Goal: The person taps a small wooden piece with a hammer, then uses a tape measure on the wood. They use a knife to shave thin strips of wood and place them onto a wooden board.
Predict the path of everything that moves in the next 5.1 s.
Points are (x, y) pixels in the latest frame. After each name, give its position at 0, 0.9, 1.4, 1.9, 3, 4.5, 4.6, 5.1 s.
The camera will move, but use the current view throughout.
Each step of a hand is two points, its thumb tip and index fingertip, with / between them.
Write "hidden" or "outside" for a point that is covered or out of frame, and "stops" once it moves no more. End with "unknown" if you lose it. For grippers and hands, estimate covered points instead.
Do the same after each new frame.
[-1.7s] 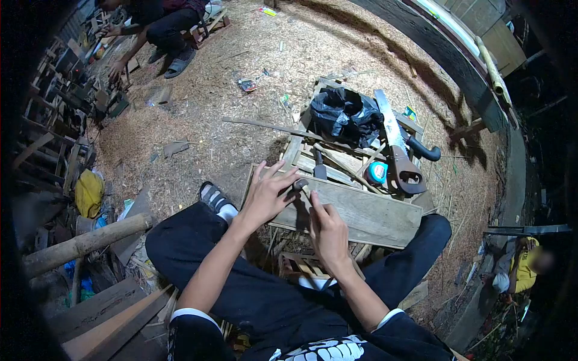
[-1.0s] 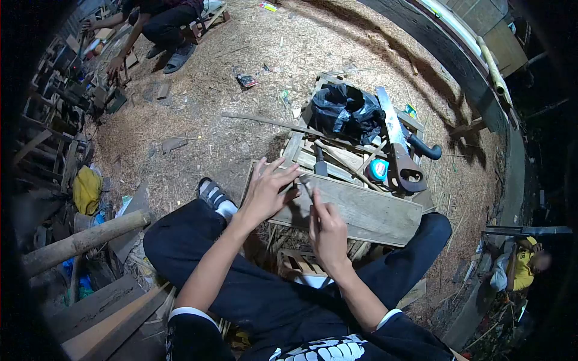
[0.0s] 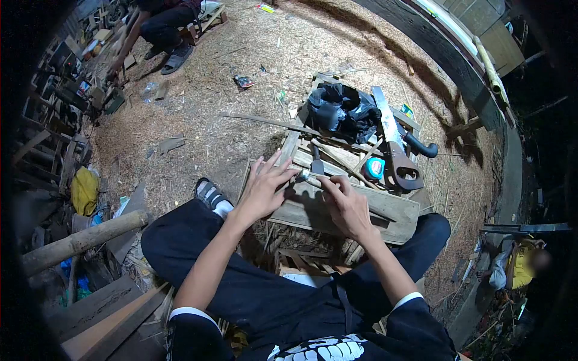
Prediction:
small hammer with wooden handle: (321, 184) (321, 184) (317, 184) (341, 179) (318, 186) (303, 185) (298, 188) (306, 187)
right hand: (328, 194)/(320, 176) (327, 191)/(322, 173) (325, 194)/(320, 175) (346, 187)/(346, 170) (316, 197)/(322, 183) (298, 199)/(302, 179) (301, 198)/(307, 177) (303, 199)/(309, 176)

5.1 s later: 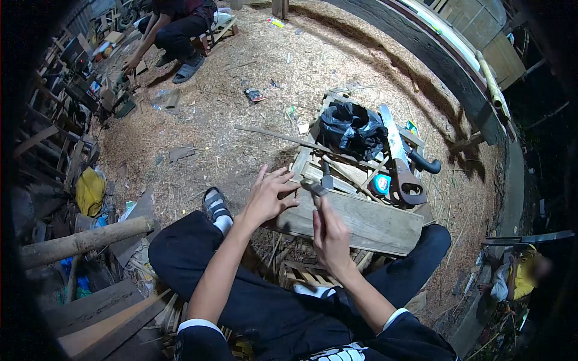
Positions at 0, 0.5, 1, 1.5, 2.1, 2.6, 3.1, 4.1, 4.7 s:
small hammer with wooden handle: (319, 200) (321, 199) (320, 198) (316, 197) (327, 202) (337, 202) (341, 211) (370, 206) (378, 205)
small wooden peg: hidden hidden hidden hidden hidden (297, 194) (309, 204) (356, 217) (341, 216)
left hand: (297, 200)/(299, 183) (295, 199)/(300, 183) (297, 202)/(298, 185) (294, 198)/(300, 183) (295, 199)/(300, 182) (297, 203)/(301, 181) (315, 205)/(315, 196) (349, 230)/(352, 216) (341, 225)/(344, 204)
right hand: (316, 212)/(322, 191) (317, 211)/(324, 190) (313, 211)/(318, 189) (312, 214)/(314, 195) (321, 210)/(327, 191) (335, 214)/(340, 200) (336, 219)/(341, 209) (358, 214)/(367, 199) (376, 208)/(377, 201)

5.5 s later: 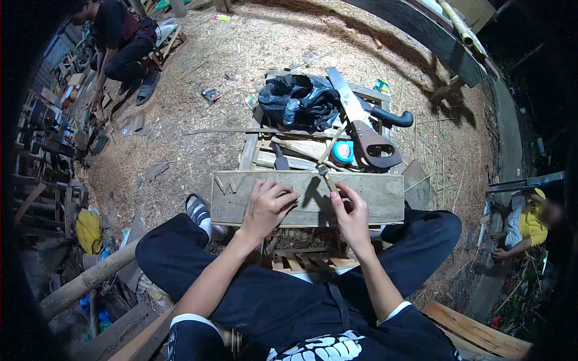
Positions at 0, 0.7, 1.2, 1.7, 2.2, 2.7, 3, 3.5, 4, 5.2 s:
small hammer with wooden handle: (331, 184) (328, 198) (318, 201) (315, 202) (314, 203) (329, 192) (327, 198) (327, 200) (324, 200) (302, 191)
small wooden peg: (294, 197) (292, 196) (292, 197) (293, 196) (292, 196) (292, 196) (293, 199) (289, 197) (287, 195) (252, 179)
left hand: (295, 203)/(297, 192) (293, 205)/(294, 185) (289, 203)/(294, 185) (289, 203)/(294, 186) (288, 203)/(295, 186) (292, 204)/(294, 185) (294, 206)/(294, 191) (287, 203)/(290, 185) (286, 196)/(288, 190) (243, 176)/(249, 170)
right hand: (333, 191)/(335, 182) (329, 203)/(332, 192) (323, 210)/(320, 192) (322, 211)/(317, 194) (320, 211)/(316, 196) (329, 201)/(330, 185) (327, 205)/(329, 190) (327, 206)/(329, 192) (321, 208)/(323, 193) (301, 198)/(302, 183)

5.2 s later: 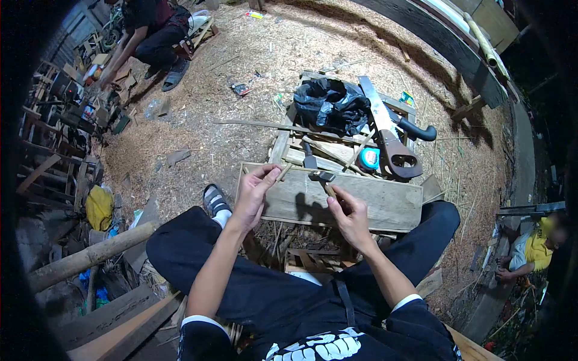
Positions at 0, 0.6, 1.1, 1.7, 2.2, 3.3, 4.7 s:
small hammer with wooden handle: (330, 190) (335, 189) (334, 189) (327, 191) (326, 190) (322, 192) (288, 183)
small wooden peg: (284, 172) (306, 184) (278, 174) (276, 177) stops
left hand: (276, 168)/(281, 164) (307, 189)/(306, 185) (278, 177)/(277, 173) (275, 185)/(272, 163) (277, 187)/(277, 167) (276, 188)/(275, 165) (276, 184)/(271, 169)
right hand: (328, 196)/(330, 183) (333, 195)/(337, 182) (333, 195)/(335, 185) (326, 197)/(328, 185) (325, 197)/(327, 185) (321, 199)/(323, 186) (292, 194)/(291, 175)

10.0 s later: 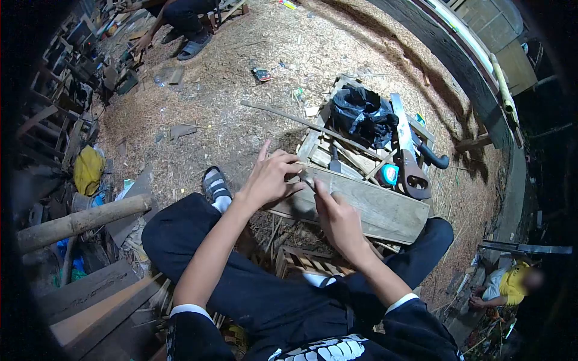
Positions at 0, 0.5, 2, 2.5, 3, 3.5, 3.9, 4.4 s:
small hammer with wooden handle: (313, 186) (326, 184) (334, 193) (336, 193) (336, 194) (337, 194) (337, 193) (345, 188)
small wooden peg: hidden (301, 177) (302, 177) (304, 174) (301, 172) (308, 176) (308, 175) (311, 161)
left hand: (300, 184)/(303, 166) (302, 185)/(302, 166) (299, 185)/(303, 163) (304, 180)/(304, 166) (299, 176)/(300, 168) (297, 180)/(307, 174) (292, 179)/(304, 168) (304, 161)/(311, 152)
right hand: (320, 200)/(315, 177) (325, 195)/(327, 171) (338, 204)/(339, 184) (339, 202)/(342, 183) (339, 203)/(341, 184) (340, 202)/(343, 185) (341, 202)/(343, 186) (347, 198)/(350, 183)

